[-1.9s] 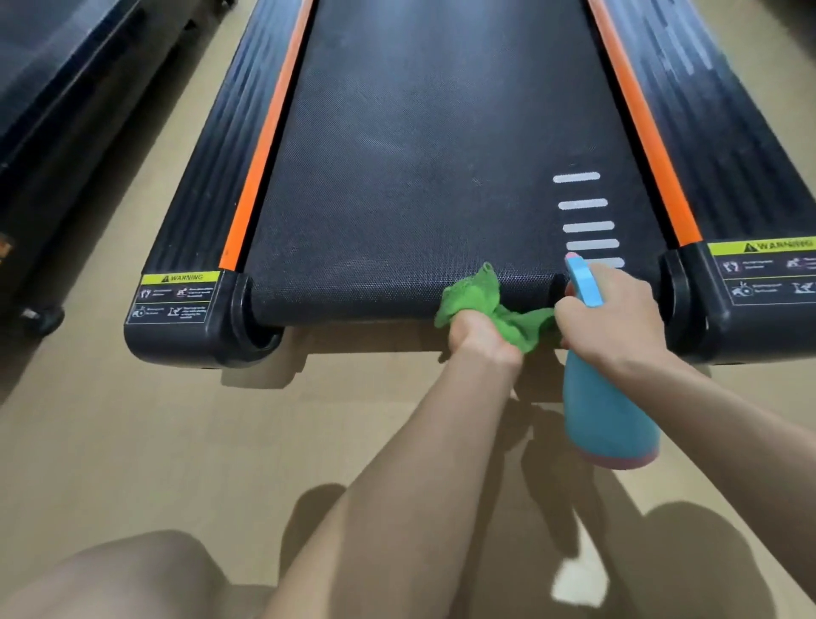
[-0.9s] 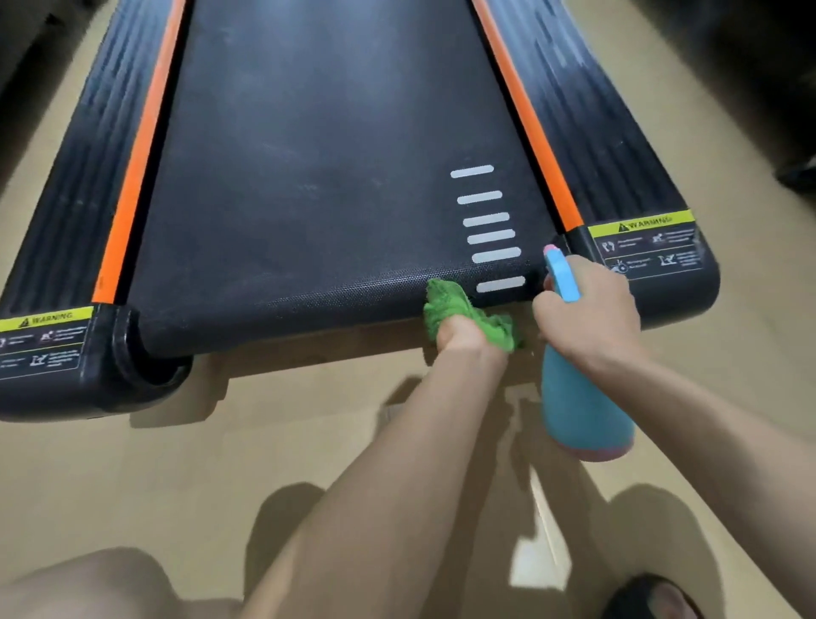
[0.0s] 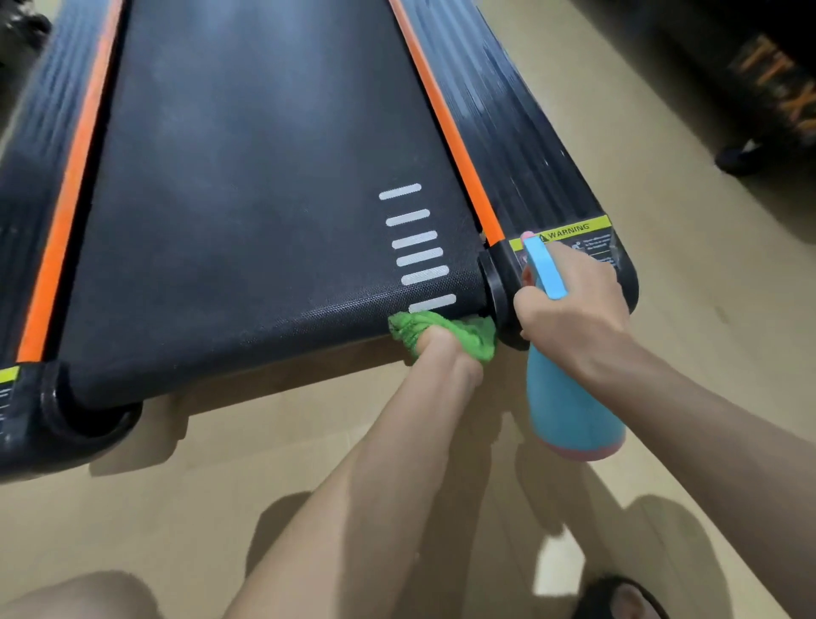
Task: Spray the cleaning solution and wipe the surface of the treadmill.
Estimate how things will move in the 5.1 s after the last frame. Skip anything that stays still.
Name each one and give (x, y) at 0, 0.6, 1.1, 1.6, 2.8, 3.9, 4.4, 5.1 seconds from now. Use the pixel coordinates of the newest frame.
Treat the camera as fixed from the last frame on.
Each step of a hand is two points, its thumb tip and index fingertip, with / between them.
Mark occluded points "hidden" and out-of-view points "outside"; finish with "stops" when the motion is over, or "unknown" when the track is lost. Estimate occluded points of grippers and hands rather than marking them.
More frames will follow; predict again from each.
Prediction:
green cleaning cloth: (444, 332) (438, 251) (414, 219) (413, 210) (406, 215) (407, 227) (400, 197) (400, 100)
blue spray bottle with pink nozzle: (569, 373) (548, 340) (572, 294) (536, 157) (484, 47) outside outside outside
left hand: (442, 315)/(456, 316) (453, 255)/(437, 271) (385, 199)/(379, 225) (391, 201)/(384, 221) (389, 209)/(380, 229) (388, 226)/(381, 242) (358, 188)/(375, 213) (403, 89)/(402, 115)
right hand: (529, 293)/(541, 293) (519, 264)/(524, 262) (529, 228)/(525, 232) (468, 98)/(478, 94) (409, 58)/(417, 42) outside/(410, 12) outside/(402, 16) outside/(434, 9)

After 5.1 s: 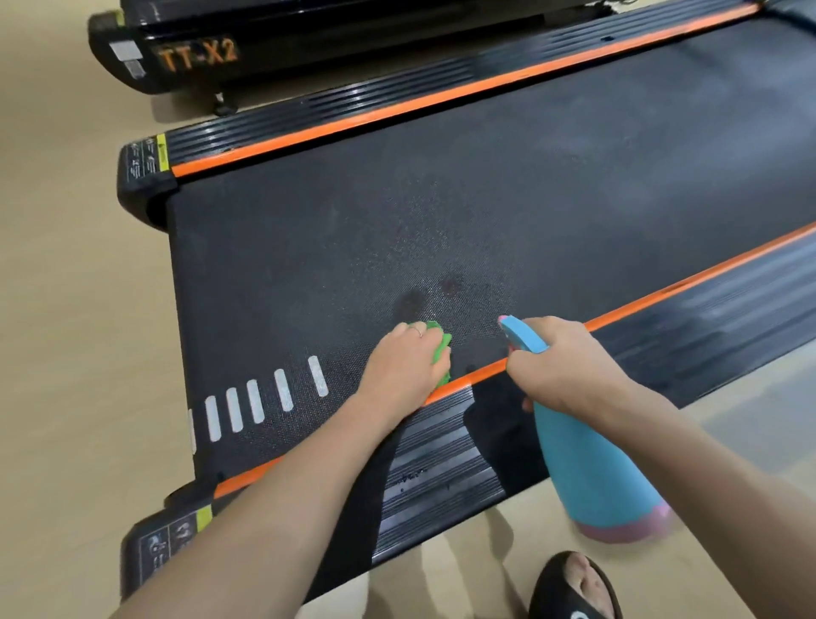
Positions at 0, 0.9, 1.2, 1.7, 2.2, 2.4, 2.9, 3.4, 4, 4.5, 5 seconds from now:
green cleaning cloth: (439, 348) (380, 351) (352, 353) (441, 341) (361, 335) (422, 351) (445, 331) (441, 354) (493, 331) stops
blue spray bottle with pink nozzle: (584, 449) (581, 434) (566, 429) (592, 432) (596, 421) (599, 421) (620, 420) (622, 409) (625, 395) (620, 372) (665, 332)
left hand: (445, 349)/(428, 355) (371, 320)/(356, 338) (361, 329)/(341, 310) (487, 346)/(467, 346) (358, 300)/(341, 314) (409, 336)/(397, 328) (461, 350)/(434, 331) (450, 366)/(437, 343) (506, 336)/(485, 329) (503, 336)/(483, 330) (505, 333)/(478, 327)
right hand: (525, 356)/(523, 359) (523, 350)/(527, 351) (513, 350)/(515, 351) (535, 350)/(540, 350) (545, 340)/(544, 338) (545, 339)/(544, 337) (566, 340)/(566, 339) (566, 328)/(565, 333) (576, 316)/(570, 322) (566, 299)/(556, 305) (648, 268)/(634, 266)

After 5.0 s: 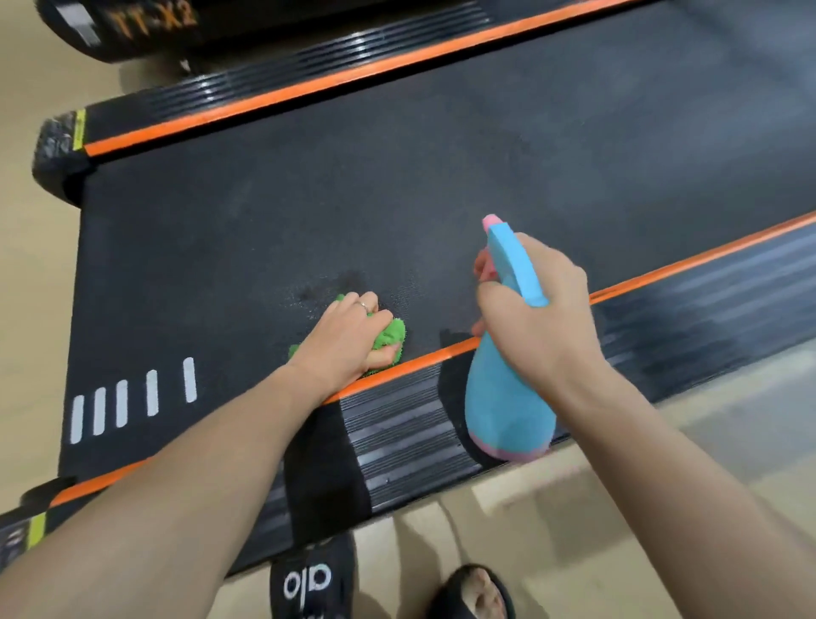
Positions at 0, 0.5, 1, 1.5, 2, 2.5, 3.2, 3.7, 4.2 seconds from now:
green cleaning cloth: (381, 337) (382, 334) (435, 318) (440, 303) (456, 305) (308, 297) (305, 268) (311, 249) (311, 274)
blue spray bottle with pink nozzle: (510, 364) (520, 326) (522, 312) stops
left hand: (395, 342)/(373, 333) (397, 344)/(372, 338) (443, 325)/(421, 317) (456, 308)/(431, 295) (457, 317)/(446, 281) (308, 305)/(286, 303) (311, 272)/(282, 278) (312, 254)/(288, 258) (309, 281)/(283, 281)
right hand: (497, 289)/(487, 284) (515, 290)/(506, 245) (517, 281)/(506, 242) (514, 281)/(505, 245) (515, 274)/(505, 232) (513, 282)/(503, 245) stops

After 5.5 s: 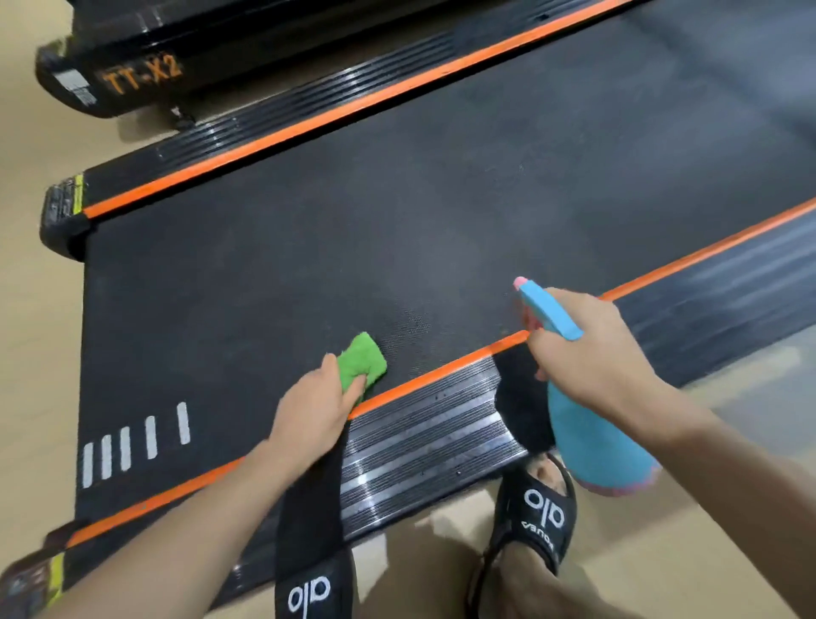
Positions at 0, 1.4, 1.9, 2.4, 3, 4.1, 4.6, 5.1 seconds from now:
green cleaning cloth: (360, 365) (352, 359) (351, 359) (352, 359) (352, 359) (351, 358) (354, 359) (475, 328)
blue spray bottle with pink nozzle: (584, 406) (613, 418) (579, 448) (634, 412) (614, 408) (605, 428) (610, 363) (572, 330)
left hand: (358, 375)/(331, 383) (355, 367)/(334, 383) (355, 367)/(334, 383) (357, 368)/(335, 384) (355, 367)/(334, 385) (354, 366)/(334, 384) (358, 369)/(338, 386) (482, 333)/(456, 324)
right hand: (546, 336)/(537, 332) (579, 340)/(582, 342) (529, 365)/(525, 362) (617, 329)/(611, 337) (586, 326)/(572, 317) (567, 349)/(564, 350) (600, 299)/(594, 290) (575, 300)/(575, 263)

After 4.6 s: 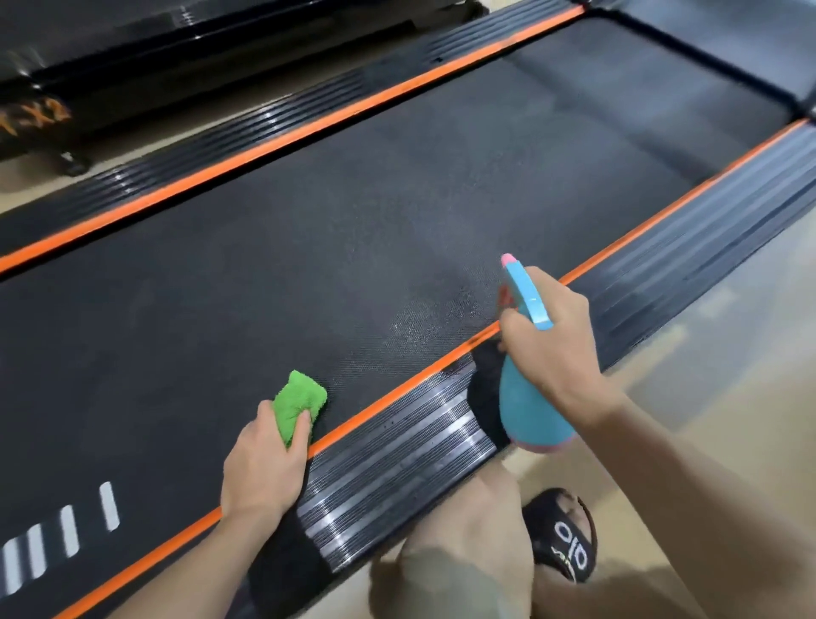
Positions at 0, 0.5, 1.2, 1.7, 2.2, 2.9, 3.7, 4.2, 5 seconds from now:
green cleaning cloth: (298, 402) (415, 351) (442, 332) (431, 344) (480, 309) (495, 301) (434, 325) (472, 234) (514, 269)
blue spray bottle with pink nozzle: (532, 370) (496, 345) (549, 307) (550, 306) (547, 306) (550, 305) (550, 302) (552, 297) (584, 315)
left hand: (304, 412)/(285, 432) (422, 355)/(397, 349) (442, 342)/(422, 335) (431, 359)/(404, 353) (480, 319)/(454, 313) (495, 310)/(473, 309) (436, 330)/(414, 326) (476, 233)/(450, 235) (513, 273)/(490, 279)
right hand: (515, 315)/(509, 307) (495, 318)/(490, 285) (552, 275)/(548, 245) (553, 277)/(548, 249) (552, 277)/(550, 247) (553, 275)/(548, 241) (551, 278)/(548, 246) (550, 274)/(551, 239) (585, 276)/(576, 256)

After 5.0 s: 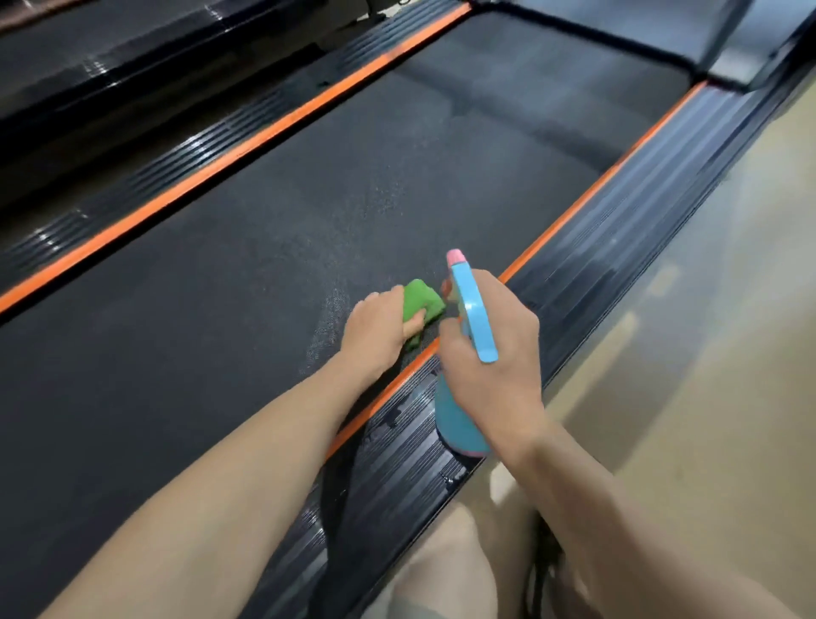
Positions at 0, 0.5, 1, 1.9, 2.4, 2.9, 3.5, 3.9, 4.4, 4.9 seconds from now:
green cleaning cloth: (421, 304) (416, 320) (413, 325) (472, 271) (478, 273) (500, 231) (392, 241) (467, 279) (496, 259) (533, 222)
blue spray bottle with pink nozzle: (465, 370) (589, 343) (619, 260) (560, 238) (558, 231) (554, 228) (494, 254) (559, 239) (603, 235) (610, 215)
left hand: (418, 309)/(399, 319) (416, 326)/(394, 333) (414, 335)/(393, 335) (472, 277)/(448, 273) (477, 285)/(458, 275) (498, 235)/(477, 233) (389, 244)/(366, 250) (462, 290)/(443, 285) (504, 272)/(477, 272) (535, 224)/(514, 223)
right hand: (458, 323)/(445, 302) (549, 277)/(560, 279) (578, 205)/(584, 210) (562, 199)/(555, 187) (563, 206)/(560, 187) (553, 200)/(550, 175) (489, 235)/(481, 202) (562, 212)/(552, 182) (607, 207)/(602, 189) (609, 195)/(605, 165)

